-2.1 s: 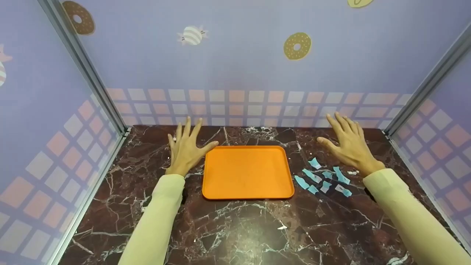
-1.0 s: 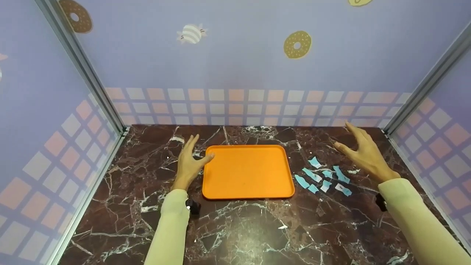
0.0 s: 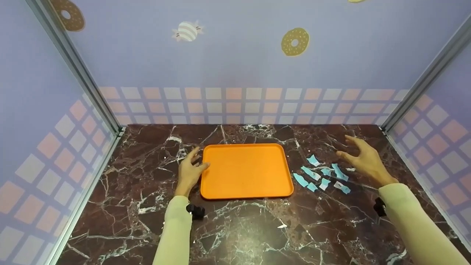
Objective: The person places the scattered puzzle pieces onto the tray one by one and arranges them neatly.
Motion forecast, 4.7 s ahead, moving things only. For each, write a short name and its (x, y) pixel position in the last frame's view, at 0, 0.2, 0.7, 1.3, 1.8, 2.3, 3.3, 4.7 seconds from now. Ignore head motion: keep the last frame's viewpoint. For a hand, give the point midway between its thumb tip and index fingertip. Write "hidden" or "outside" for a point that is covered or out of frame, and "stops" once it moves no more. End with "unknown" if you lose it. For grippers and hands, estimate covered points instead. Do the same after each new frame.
long light blue puzzle piece: (339, 173) (339, 173) (339, 173) (339, 173) (339, 173) (338, 171) (339, 170) (318, 158)
right hand: (338, 142) (338, 144) (336, 151) (340, 160) (339, 167) (336, 170) (339, 171) (318, 159)

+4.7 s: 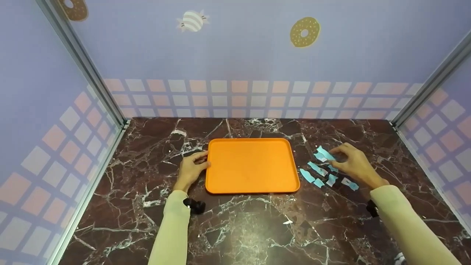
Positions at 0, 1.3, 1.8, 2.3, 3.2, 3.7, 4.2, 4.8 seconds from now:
long light blue puzzle piece: (326, 154) (279, 158) (263, 163) (252, 167) (239, 173) (230, 178) (224, 181) (221, 183)
right hand: (326, 155) (279, 158) (265, 162) (253, 166) (242, 171) (232, 176) (226, 180) (222, 181)

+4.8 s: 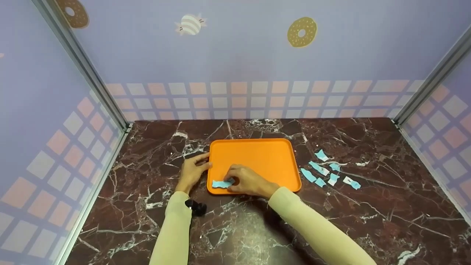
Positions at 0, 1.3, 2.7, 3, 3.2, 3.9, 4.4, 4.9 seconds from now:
right hand: (223, 182) (230, 174) (277, 154) (287, 154) (292, 155) (304, 162) (306, 169) (306, 173)

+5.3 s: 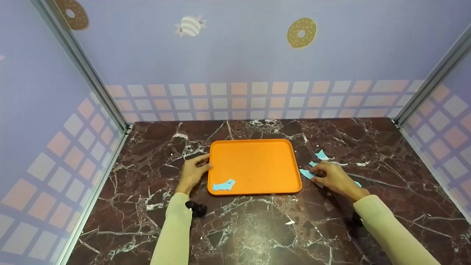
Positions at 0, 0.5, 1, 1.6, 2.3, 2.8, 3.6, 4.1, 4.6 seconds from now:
tapered light blue puzzle piece: (308, 174) (308, 173) (309, 170) (301, 167) (289, 168) (276, 172) (256, 180) (251, 184) (246, 185)
right hand: (307, 173) (309, 173) (311, 171) (303, 167) (291, 168) (279, 170) (259, 177) (252, 181) (248, 183)

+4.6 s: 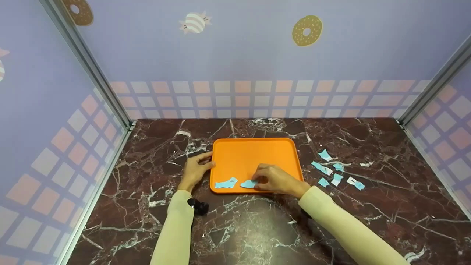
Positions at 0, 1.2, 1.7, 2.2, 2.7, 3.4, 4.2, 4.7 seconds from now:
right hand: (250, 181) (249, 181) (257, 176) (269, 172) (281, 170) (298, 168) (316, 169) (320, 174)

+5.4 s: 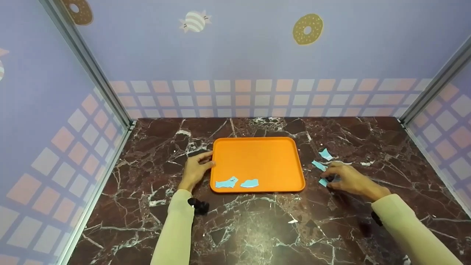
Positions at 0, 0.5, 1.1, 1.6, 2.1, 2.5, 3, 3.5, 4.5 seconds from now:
small light blue puzzle piece: (324, 182) (323, 182) (321, 182) (319, 176) (311, 172) (301, 169) (291, 170) (282, 172) (270, 179)
right hand: (321, 178) (320, 179) (321, 180) (318, 175) (309, 170) (300, 168) (291, 168) (282, 170) (269, 177)

